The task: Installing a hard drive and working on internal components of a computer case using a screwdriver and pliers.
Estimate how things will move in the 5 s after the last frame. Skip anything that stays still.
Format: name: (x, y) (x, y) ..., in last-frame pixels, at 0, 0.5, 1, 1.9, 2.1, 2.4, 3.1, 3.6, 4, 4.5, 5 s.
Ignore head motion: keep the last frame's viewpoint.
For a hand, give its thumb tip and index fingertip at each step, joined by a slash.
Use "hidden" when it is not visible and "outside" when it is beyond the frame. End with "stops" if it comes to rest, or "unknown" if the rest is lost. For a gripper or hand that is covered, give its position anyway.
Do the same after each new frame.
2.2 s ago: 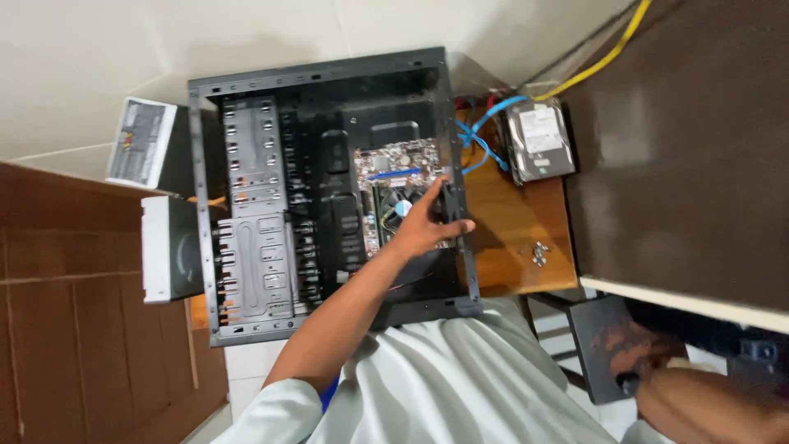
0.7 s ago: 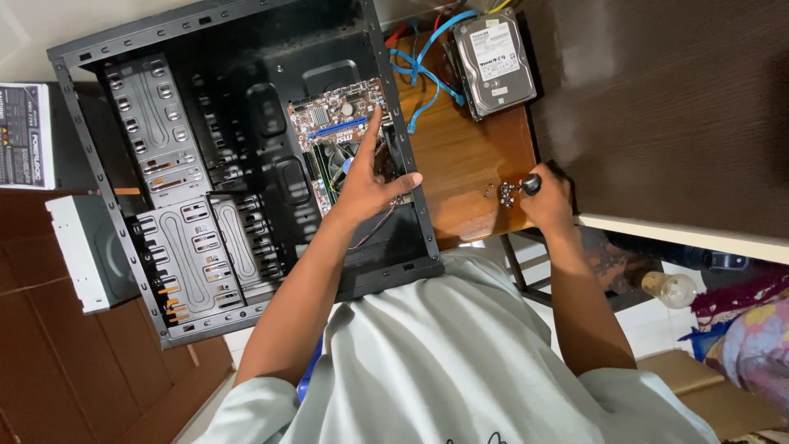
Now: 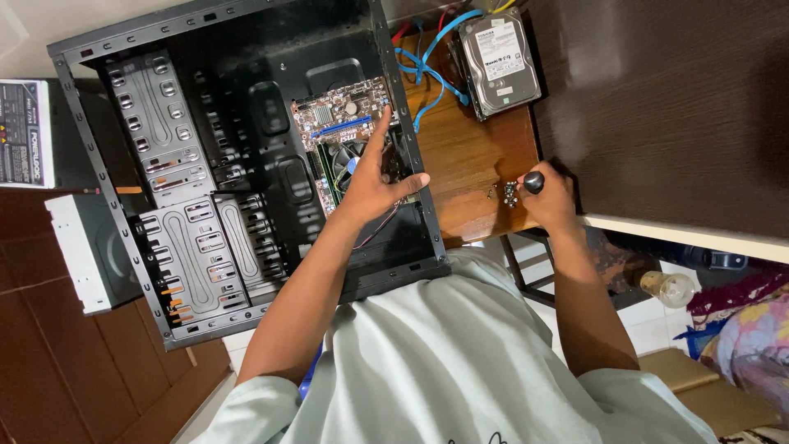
green-handled screwdriver: (533, 183) (520, 177) (521, 186) (551, 185) (526, 185) (490, 196) (515, 150) (439, 221) (478, 226) (480, 245) (514, 197)
small silver screw: hidden hidden hidden hidden hidden (446, 201) (331, 174) (346, 184) (383, 201) (392, 203) (481, 119)
left hand: (429, 175)/(388, 105) (428, 175)/(388, 107) (429, 174)/(389, 106) (386, 143)/(376, 116) (390, 160)/(392, 138) (443, 206)/(448, 186) (322, 183)/(326, 169) (342, 191)/(345, 176) (377, 201)/(382, 195) (398, 212)/(399, 187) (396, 192)/(365, 146)
right hand: (520, 187)/(526, 183) (510, 184)/(519, 178) (510, 192)/(519, 185) (516, 183)/(534, 180) (487, 183)/(509, 183) (452, 192)/(472, 192) (530, 211)/(541, 157) (464, 248)/(455, 209) (508, 248)/(494, 213) (505, 264)/(493, 251) (523, 229)/(516, 216)

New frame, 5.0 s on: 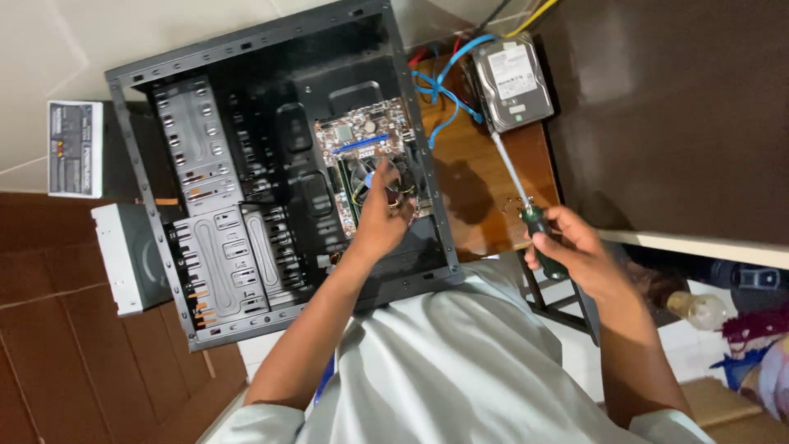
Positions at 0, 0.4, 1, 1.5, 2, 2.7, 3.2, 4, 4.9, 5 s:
green-handled screwdriver: (528, 210) (524, 200) (474, 187) (465, 188) (471, 182) (494, 168) (491, 161) (522, 138) (526, 170) (523, 171)
small silver screw: (494, 134) (524, 129) (464, 129) (441, 134) (460, 117) (494, 71) (491, 69) hidden (456, 175) (454, 175)
black case fan: (417, 169) (409, 176) (403, 182) (399, 185) (413, 174) (412, 172) (410, 166) (407, 166) (402, 177) (400, 176)
left hand: (412, 204)/(383, 160) (419, 192)/(394, 150) (409, 194)/(397, 155) (408, 194)/(394, 164) (418, 191)/(402, 155) (421, 190)/(404, 157) (419, 184)/(400, 153) (413, 188)/(399, 151) (414, 192)/(403, 159) (412, 192)/(403, 159)
right hand: (537, 241)/(530, 228) (503, 230)/(514, 212) (462, 218)/(463, 199) (459, 214)/(457, 196) (452, 221)/(456, 199) (473, 220)/(479, 199) (474, 212)/(482, 188) (513, 170)/(516, 164) (544, 172)/(536, 157) (543, 173)/(532, 159)

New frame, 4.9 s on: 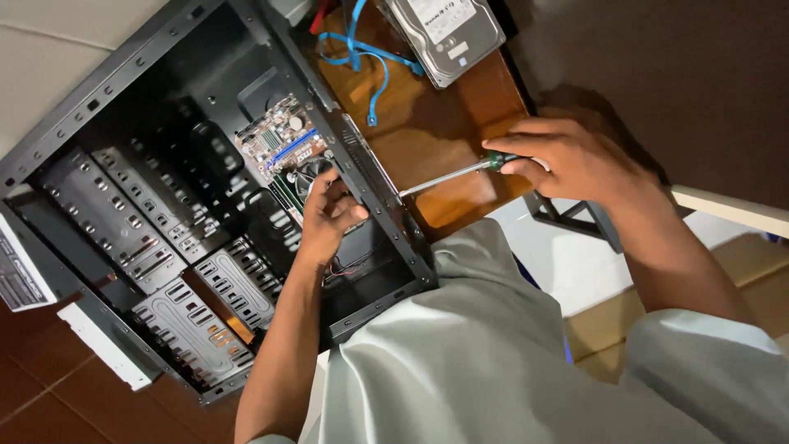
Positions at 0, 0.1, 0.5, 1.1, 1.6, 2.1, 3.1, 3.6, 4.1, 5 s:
green-handled screwdriver: (478, 166) (476, 167) (469, 166) (466, 169) (460, 159) (460, 167) (462, 166) (462, 164) (462, 172) (458, 159)
right hand: (501, 164)/(487, 147) (499, 163)/(484, 149) (491, 165)/(473, 152) (493, 176)/(483, 146) (493, 162)/(480, 137) (494, 183)/(484, 147) (493, 189)/(475, 147) (506, 174)/(488, 146) (496, 175)/(495, 170) (493, 160)/(478, 144)

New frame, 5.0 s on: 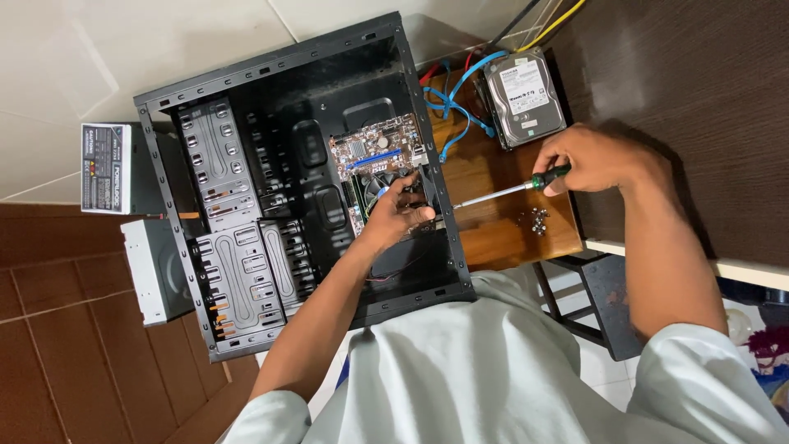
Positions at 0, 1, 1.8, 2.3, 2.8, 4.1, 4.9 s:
right hand: (550, 193)/(539, 180) (542, 203)/(539, 187) (546, 222)/(540, 190) (538, 205)/(540, 188) (535, 193)/(526, 193) (542, 191)/(544, 195) (573, 209)/(561, 159)

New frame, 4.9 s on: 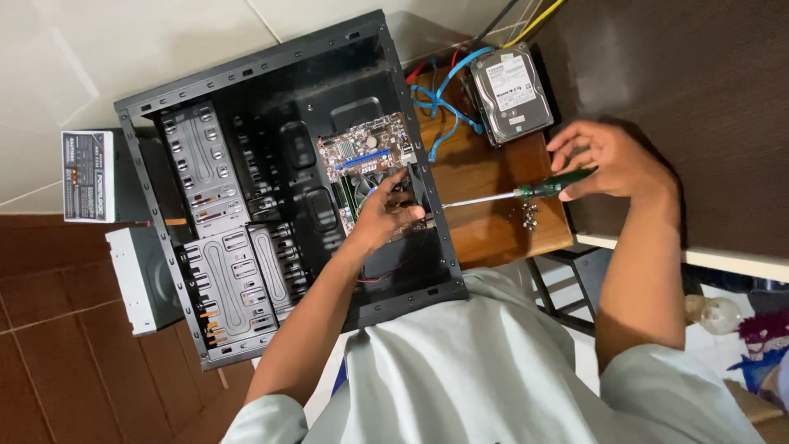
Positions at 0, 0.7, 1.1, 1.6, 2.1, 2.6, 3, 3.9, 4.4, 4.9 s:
green-handled screwdriver: (518, 192) (511, 207) (510, 193) (509, 192) (509, 193) (510, 193) (510, 194) (507, 198) (510, 196) (507, 190)
right hand: (565, 206)/(552, 157) (524, 219)/(520, 205) (524, 193)/(538, 197) (520, 191)/(540, 200) (520, 191)/(538, 199) (521, 193)/(542, 200) (520, 192)/(543, 202) (521, 193)/(540, 200) (521, 192)/(532, 194) (518, 191)/(517, 185)

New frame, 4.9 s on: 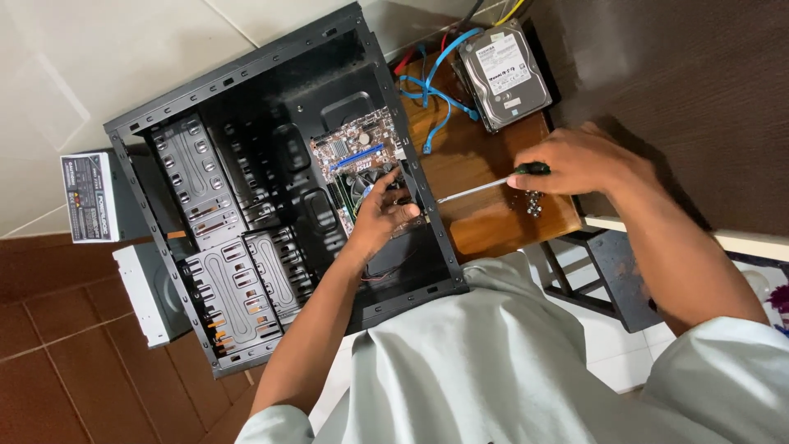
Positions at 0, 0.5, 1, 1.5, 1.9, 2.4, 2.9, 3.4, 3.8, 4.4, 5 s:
right hand: (511, 183)/(511, 175) (531, 195)/(530, 165) (527, 180)/(526, 168) (515, 193)/(519, 187) (536, 194)/(535, 168) (532, 190)/(529, 170) (529, 175)/(540, 184) (534, 201)/(532, 172) (530, 191)/(533, 174) (531, 205)/(525, 176) (519, 177)/(523, 184)

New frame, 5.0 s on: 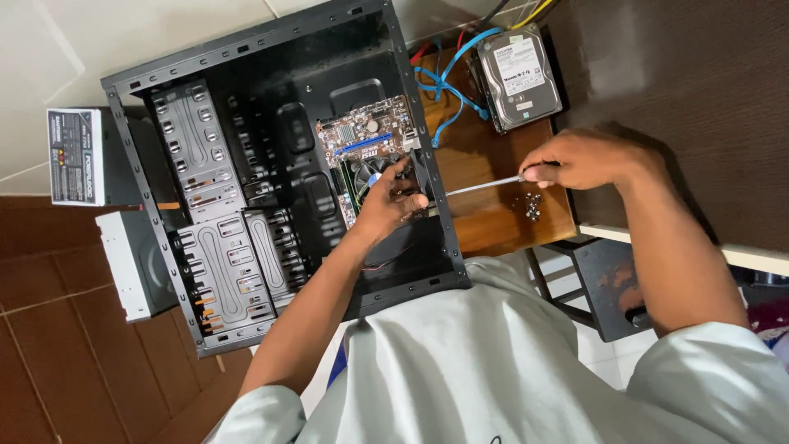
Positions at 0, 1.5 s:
right hand: (528, 174)/(530, 182) (538, 208)/(528, 179)

